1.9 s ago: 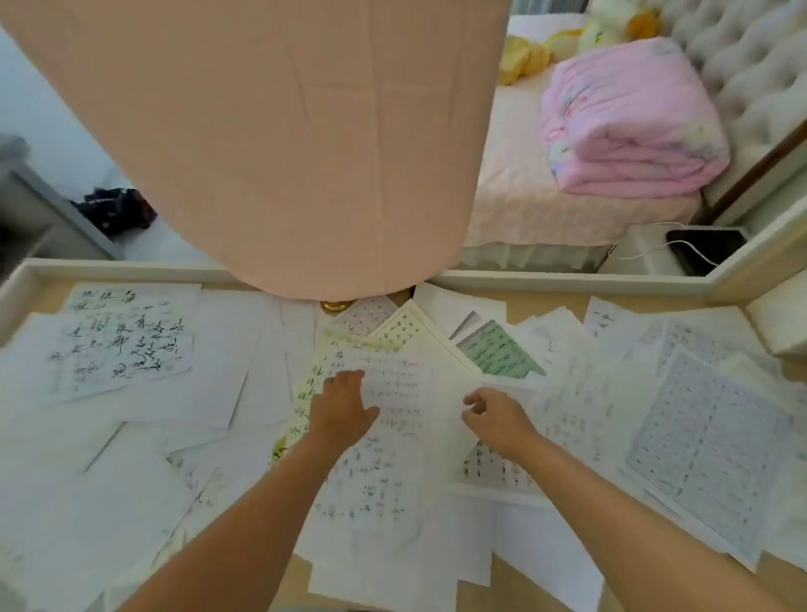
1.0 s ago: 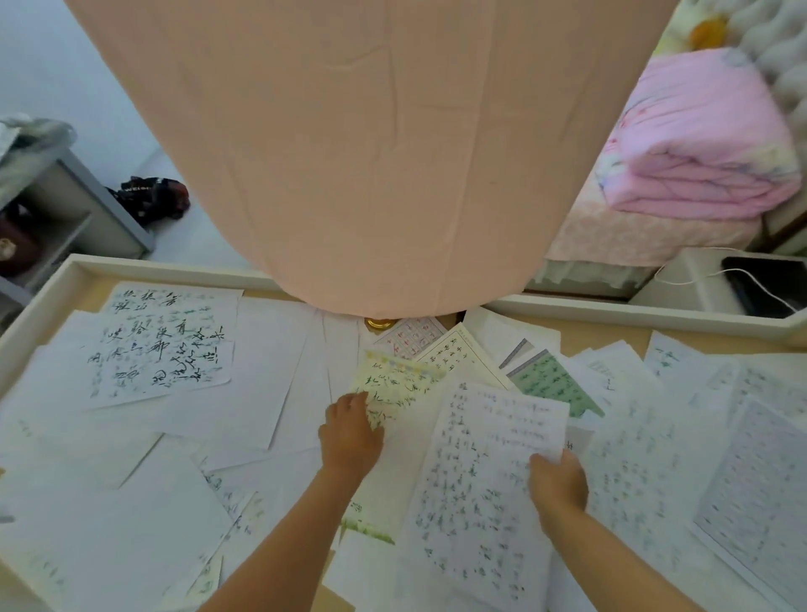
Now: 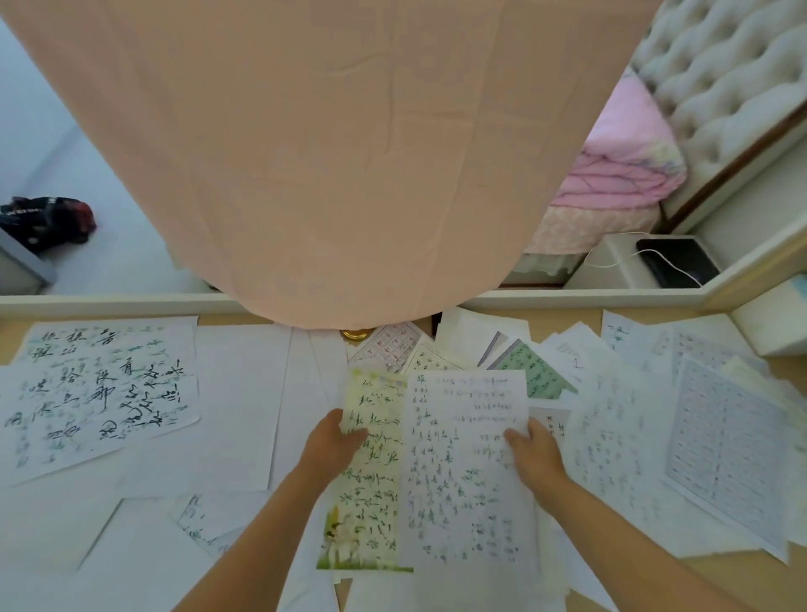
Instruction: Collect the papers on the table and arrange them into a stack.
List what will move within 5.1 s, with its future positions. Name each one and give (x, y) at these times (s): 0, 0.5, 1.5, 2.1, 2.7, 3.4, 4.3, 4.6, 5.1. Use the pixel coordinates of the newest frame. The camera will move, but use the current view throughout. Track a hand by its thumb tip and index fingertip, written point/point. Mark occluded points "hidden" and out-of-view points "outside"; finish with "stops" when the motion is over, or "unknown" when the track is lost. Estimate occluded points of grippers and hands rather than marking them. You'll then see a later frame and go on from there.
white sheet with dense handwriting: (467, 467) (389, 487) (416, 483) (639, 466) (602, 444) (467, 492) (458, 496) stops
cream grid calligraphy sheet: (432, 358) (432, 358) (396, 353) (597, 361) (580, 350) (434, 365) (398, 382) stops
gray-brown calligraphy sheet: (552, 423) (552, 423) (552, 423) (523, 462) (502, 431) hidden hidden hidden hidden
blank white sheet topping a paper stack: hidden hidden hidden hidden hidden hidden (530, 458) (562, 442) (532, 389)
left hand: (363, 429)/(345, 415) (363, 451)/(354, 429) (395, 437)/(386, 445) (527, 454)/(510, 392) (467, 430)/(457, 426) (403, 496)/(400, 479) (497, 427)/(477, 368) (526, 381)/(528, 383) (478, 356)/(459, 344)
right hand: (511, 431)/(509, 430) (444, 451)/(443, 425) (450, 467)/(453, 430) (676, 461)/(679, 447) (633, 455)/(629, 435) (525, 461)/(528, 434) (521, 411)/(508, 397) (571, 388)/(623, 323) (566, 374)/(564, 368)

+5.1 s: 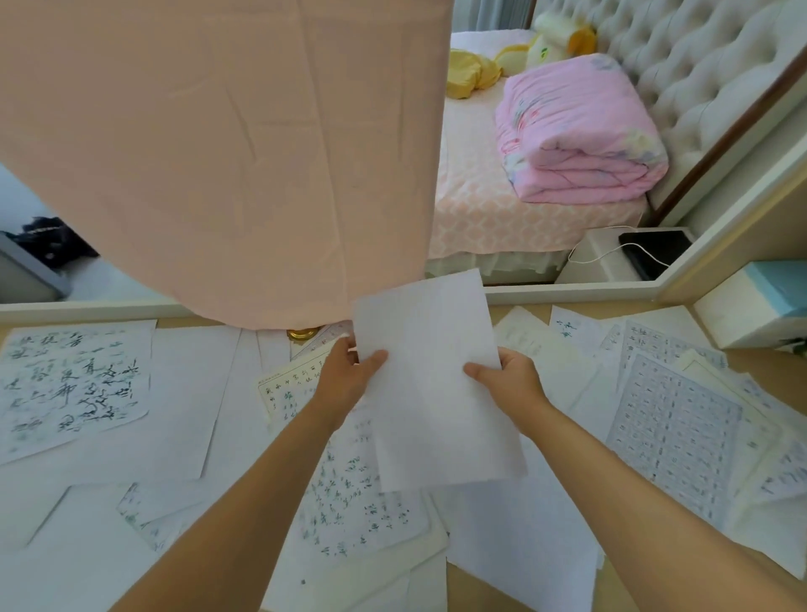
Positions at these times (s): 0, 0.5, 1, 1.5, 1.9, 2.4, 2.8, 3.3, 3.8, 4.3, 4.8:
cream grid calligraphy sheet: (293, 379) (293, 379) (279, 352) (437, 364) (418, 361) (325, 382) (344, 352) (484, 377) hidden hidden hidden
blank white sheet topping a paper stack: (435, 381) (343, 452) (346, 450) (453, 468) (438, 465) (370, 479) (381, 466) (469, 423) (467, 421) (408, 444) (336, 440)
left hand: (382, 350)/(368, 339) (296, 454)/(259, 431) (299, 433)/(261, 413) (341, 492)/(303, 437) (324, 447)/(309, 451) (329, 456)/(326, 452) (336, 430)/(339, 416) (445, 409)/(416, 372) (436, 429)/(412, 396) (353, 414)/(349, 395) (322, 433)/(292, 388)
right hand: (468, 366)/(469, 360) (374, 435)/(392, 400) (377, 423)/(370, 406) (486, 458)/(490, 443) (472, 460)/(472, 444) (398, 474)/(403, 438) (422, 448)/(423, 430) (515, 421)/(539, 384) (521, 451)/(526, 400) (474, 437)/(470, 412) (401, 452)/(408, 426)

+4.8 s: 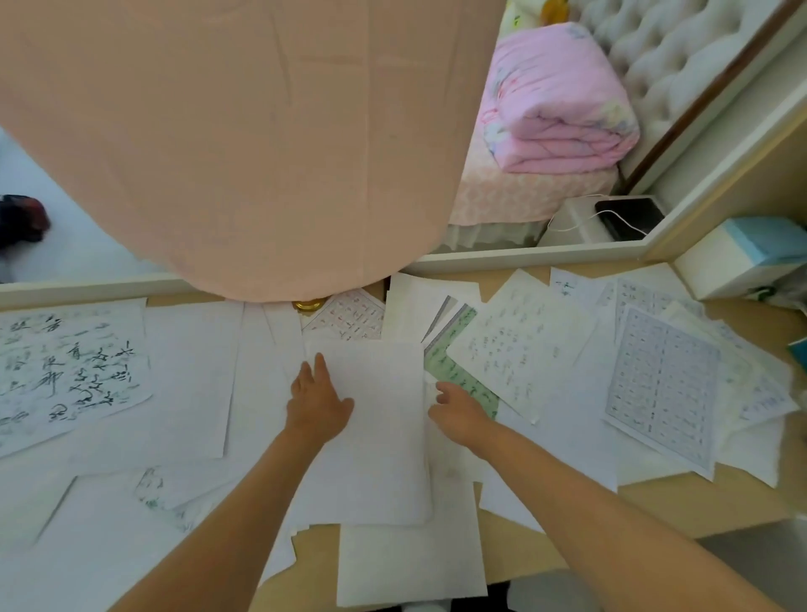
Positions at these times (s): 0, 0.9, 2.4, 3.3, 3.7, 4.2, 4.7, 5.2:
off-white sheet with faint handwriting: (521, 343) (530, 348) (554, 411) (680, 392) (658, 392) (698, 380) (683, 375) (655, 367)
cream bordered practice sheet: (731, 372) (731, 372) (731, 372) (731, 372) (731, 372) (622, 358) hidden hidden
red-grid character sheet: (649, 299) (649, 299) (649, 299) (649, 299) (649, 299) (649, 299) (626, 305) (584, 315)
left hand: (352, 398)/(316, 356) (497, 356)/(475, 346) (529, 391)/(531, 374) (647, 379)/(623, 352) (638, 367)/(609, 350) (645, 359)/(626, 341) (654, 337)/(635, 337) (620, 335)/(614, 341)
right hand: (434, 409)/(435, 385) (561, 358)/(561, 357) (602, 438)/(600, 414) (723, 409)/(729, 401) (698, 401)/(698, 396) (754, 402)/(754, 399) (729, 389)/(724, 382) (704, 373)/(695, 358)

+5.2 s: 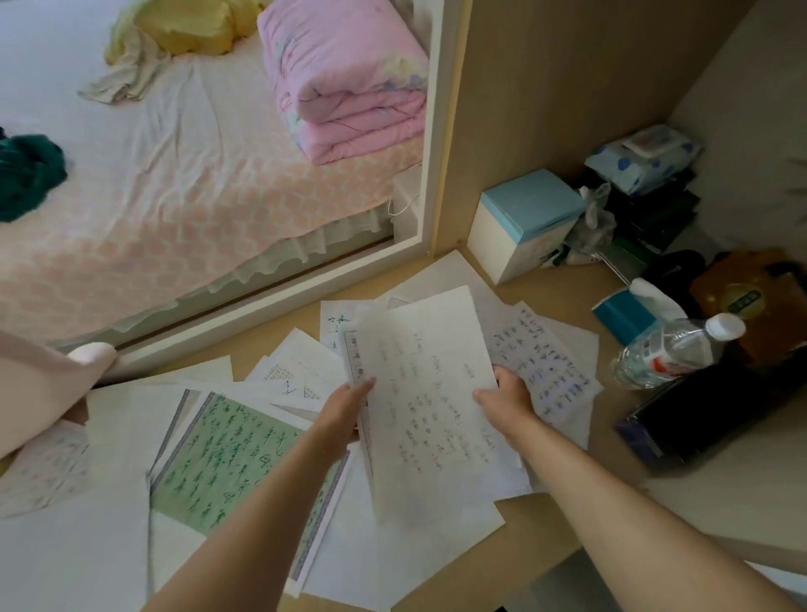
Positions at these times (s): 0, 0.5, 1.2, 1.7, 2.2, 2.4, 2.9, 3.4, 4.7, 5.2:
off-white sheet with faint handwriting: (431, 404) (298, 447) (201, 526) (305, 463) (311, 492) (301, 493) (320, 499) (300, 497) (308, 448) (308, 448)
gray sheet with cursive calligraphy: hidden hidden (160, 419) (211, 481) (240, 500) (234, 516) hidden hidden hidden hidden
white sheet with blue characters: hidden hidden hidden hidden hidden (208, 424) (228, 446) (232, 447) hidden hidden
blank cream sheets: (132, 416) (132, 416) (132, 416) (132, 416) (132, 416) (132, 416) (132, 416) (132, 416) (215, 475) (228, 482)
left hand: (377, 385)/(378, 390) (272, 441)/(276, 436) (188, 519)/(154, 513) (191, 479)/(144, 447) (211, 470)/(215, 465) (212, 474)/(239, 455) (206, 472)/(152, 440) (203, 453)/(206, 466) (205, 481)/(198, 459) (242, 525)/(246, 483)
right hand: (481, 396)/(472, 379) (360, 407)/(363, 390) (269, 455)/(270, 404) (359, 411)/(348, 401) (357, 412)/(343, 411) (353, 413)/(338, 404) (354, 426)/(344, 417) (340, 414)/(324, 415) (307, 450)/(294, 432) (257, 488)/(266, 467)

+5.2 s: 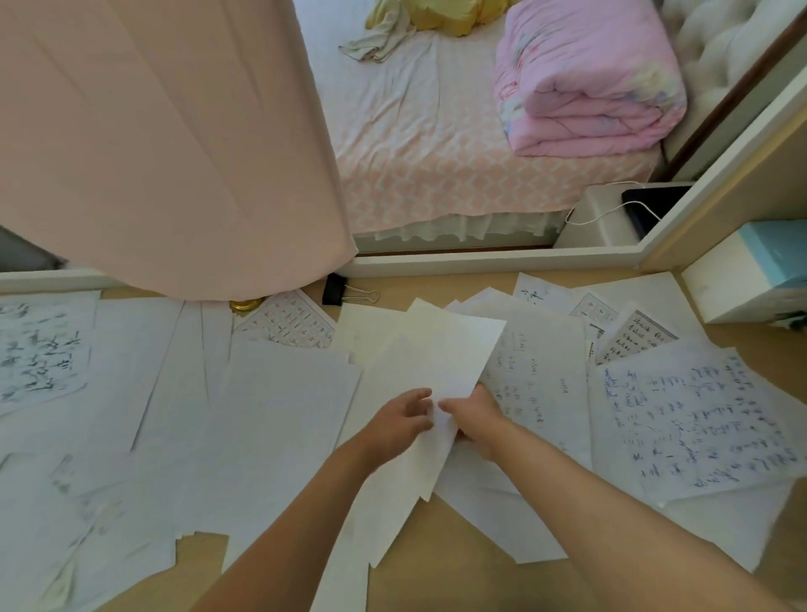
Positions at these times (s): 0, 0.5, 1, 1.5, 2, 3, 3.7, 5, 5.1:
blank cream sheets: (422, 385) (455, 399) (454, 397) (437, 402) (448, 402) (454, 414) (515, 393) (571, 429) (571, 424)
blank off-white sheet: hidden hidden hidden hidden hidden (547, 531) (547, 531) (485, 481) (478, 461)
left hand: (428, 422)/(431, 394) (377, 356)/(337, 322) (383, 355)/(330, 329) (390, 354)/(345, 325) (391, 355)/(379, 333) (417, 374)/(401, 348) (471, 389)/(445, 348) (481, 398)/(465, 374) (477, 379)/(464, 365)
right hand: (439, 402)/(444, 389) (506, 382)/(514, 374) (509, 373)/(520, 366) (495, 374)/(493, 367) (520, 377)/(521, 372) (516, 389)/(516, 378) (567, 400)/(595, 381) (625, 425)/(619, 406) (623, 425)/(617, 406)

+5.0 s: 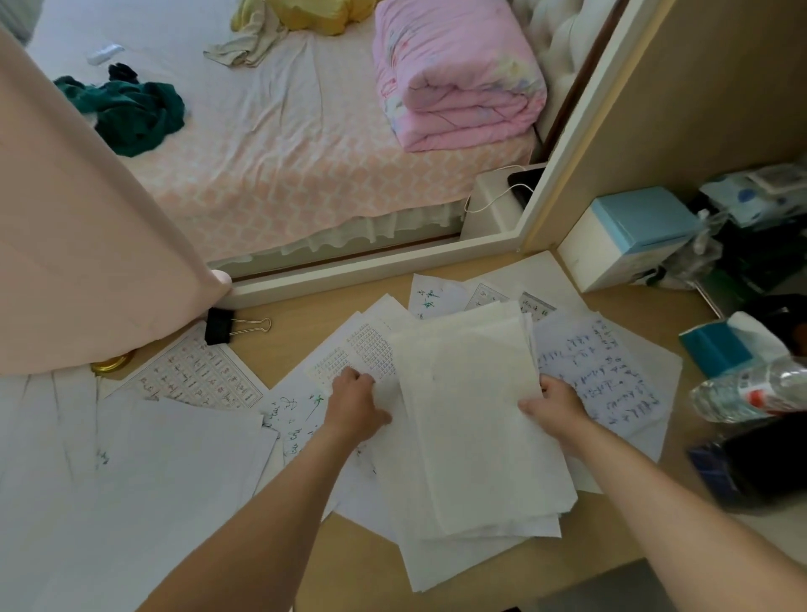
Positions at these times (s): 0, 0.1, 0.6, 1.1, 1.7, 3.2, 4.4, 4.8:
blank cream sheets: (477, 423) (476, 419) (415, 434) (371, 407) (329, 448) (363, 426) (135, 541) (127, 551)
blank off-white sheet: (410, 492) (399, 474) (371, 542) hidden hidden hidden hidden hidden
left hand: (390, 411)/(372, 389) (383, 393)/(369, 380) (364, 398)/(356, 384) (322, 362)/(320, 361) (289, 391)/(251, 358) (314, 454)/(315, 428) (108, 524)/(93, 481) (124, 480)/(117, 437)
right hand: (523, 407)/(516, 390) (522, 407)/(515, 390) (451, 411)/(449, 395) (424, 394)/(425, 369) (410, 414)/(431, 364) (429, 431)/(424, 386) (206, 526)/(232, 501) (259, 496)/(276, 463)

